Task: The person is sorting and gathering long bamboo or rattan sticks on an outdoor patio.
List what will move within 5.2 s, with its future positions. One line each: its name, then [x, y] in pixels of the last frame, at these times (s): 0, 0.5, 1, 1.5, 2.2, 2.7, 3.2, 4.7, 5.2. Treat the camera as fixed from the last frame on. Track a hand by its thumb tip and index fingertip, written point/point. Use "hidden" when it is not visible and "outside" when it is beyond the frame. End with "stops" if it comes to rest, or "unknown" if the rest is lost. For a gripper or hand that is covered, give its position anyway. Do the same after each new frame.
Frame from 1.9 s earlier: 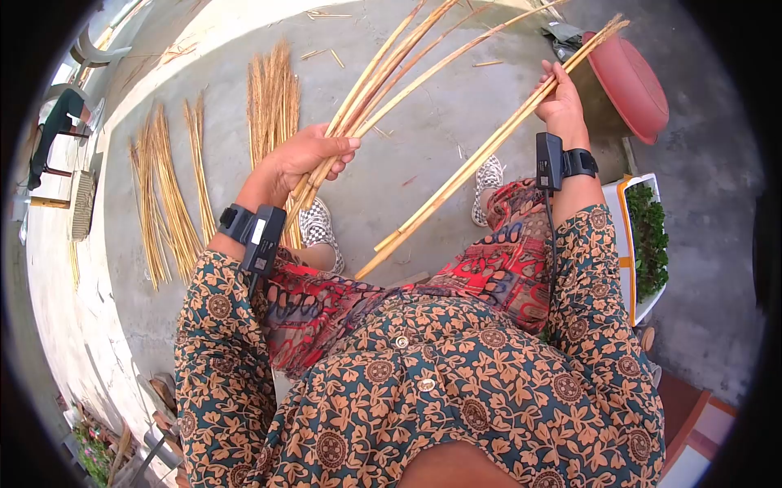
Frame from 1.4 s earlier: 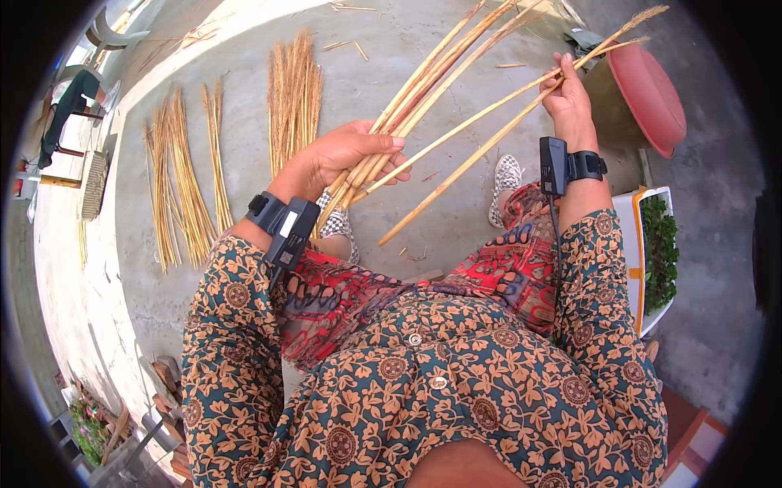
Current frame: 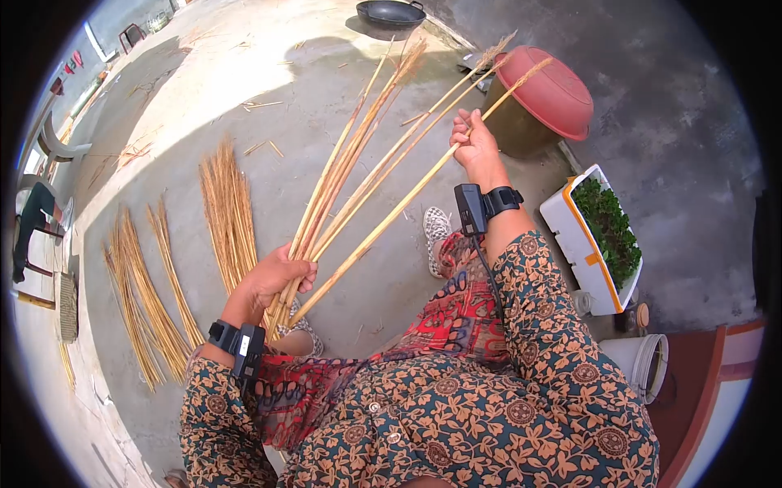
bundle of dried straw-colored stalks: [332, 189] [331, 225] [359, 211] [378, 189] [406, 132] [405, 123] [420, 127] [343, 124] [340, 117]
single long dried stalk: [422, 185] [399, 208] [414, 202] hidden hidden hidden hidden hidden hidden
left hand: [316, 264]/[313, 258] [319, 272]/[327, 263] [328, 280]/[335, 270] [334, 273]/[338, 264] [379, 258]/[377, 234] [388, 206]/[368, 184] [392, 211]/[384, 206] [329, 134]/[334, 133] [326, 130]/[329, 128]
right hand: [477, 109]/[460, 113] [483, 112]/[465, 113] [487, 113]/[470, 115] [472, 103]/[480, 115] [400, 90]/[400, 97] [400, 90]/[400, 92] [432, 78]/[430, 94] [326, 161]/[318, 166] [324, 161]/[318, 166]

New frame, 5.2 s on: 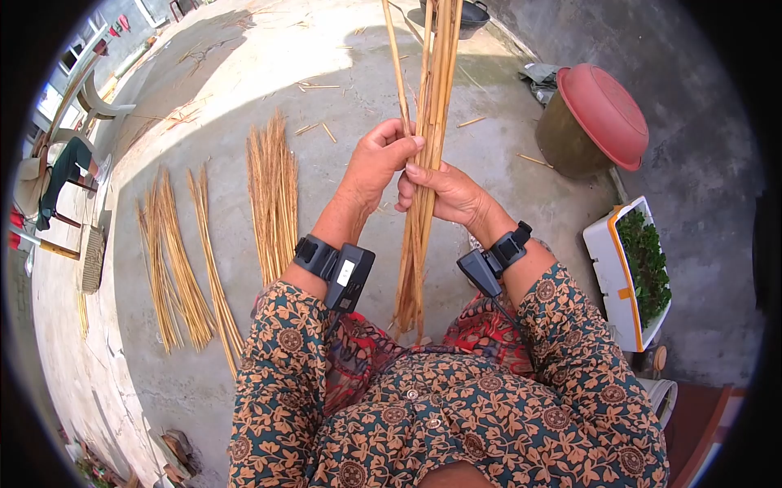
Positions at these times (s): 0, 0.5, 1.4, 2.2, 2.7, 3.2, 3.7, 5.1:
bundle of dried straw-colored stalks: [431, 128] [434, 129] [424, 127] [414, 117] [411, 109] [405, 107] [365, 93] [344, 93]
left hand: [417, 138]/[418, 135] [421, 138]/[418, 130] [418, 126]/[421, 131] [418, 122]/[415, 125] [424, 134]/[417, 132] [435, 138]/[430, 132] [395, 100]/[397, 108] [355, 83]/[358, 83]
right hand: [411, 166]/[403, 169] [414, 168]/[410, 175] [409, 165]/[394, 171] [409, 168]/[396, 171] [404, 169]/[398, 174] [401, 176]/[393, 179] [385, 198]/[385, 175] [377, 196]/[369, 189]

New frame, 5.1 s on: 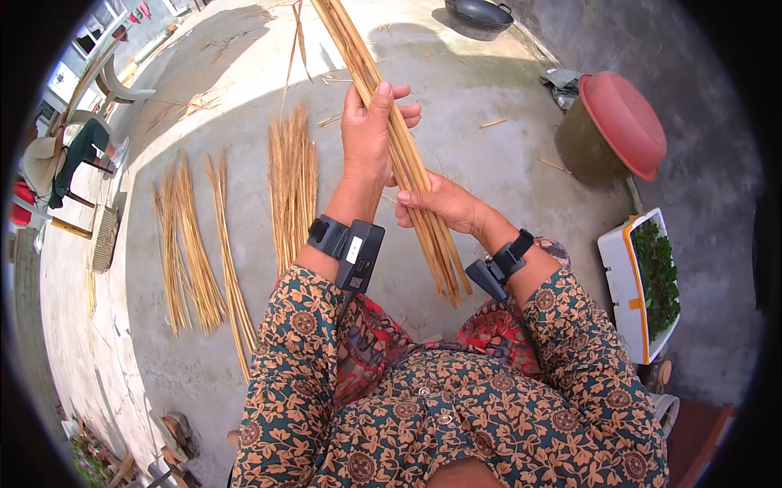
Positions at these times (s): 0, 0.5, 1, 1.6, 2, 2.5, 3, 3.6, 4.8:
bundle of dried straw-colored stalks: [374, 91] [372, 93] [392, 132] [339, 145] [315, 160] [315, 160] [324, 163] [319, 167] [309, 158]
left hand: [385, 83]/[387, 83] [380, 84]/[383, 80] [386, 97]/[398, 99] [305, 99]/[313, 102] [247, 137]/[256, 140] [232, 131]/[238, 137] [235, 128]/[243, 134] [242, 128]/[247, 135] [236, 121]/[245, 126]
right hand: [401, 193]/[393, 186] [401, 191]/[391, 184] [404, 198]/[398, 195] [455, 164]/[433, 185] [484, 161]/[457, 175] [477, 176]/[452, 170] [466, 180]/[451, 177] [455, 193]/[436, 185] [444, 222]/[431, 174]

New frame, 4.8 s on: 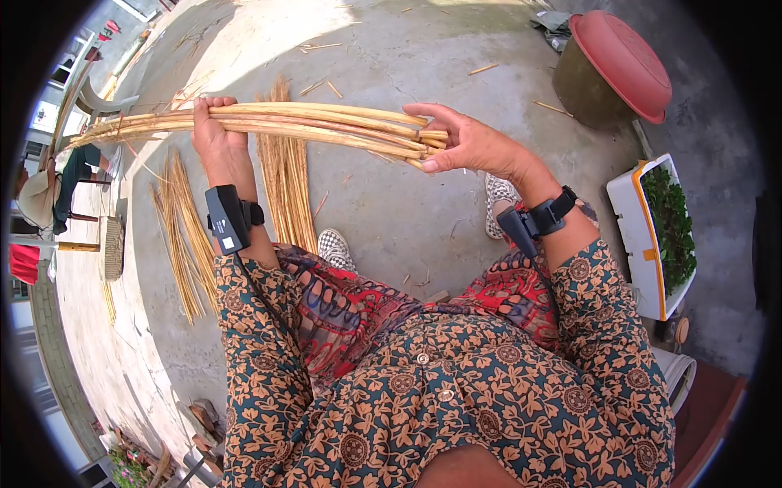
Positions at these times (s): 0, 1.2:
bundle of dried straw-colored stalks: [269, 120] [239, 85]
left hand: [196, 100]/[205, 103] [255, 64]/[260, 73]
right hand: [424, 166]/[408, 115] [409, 170]/[402, 117]

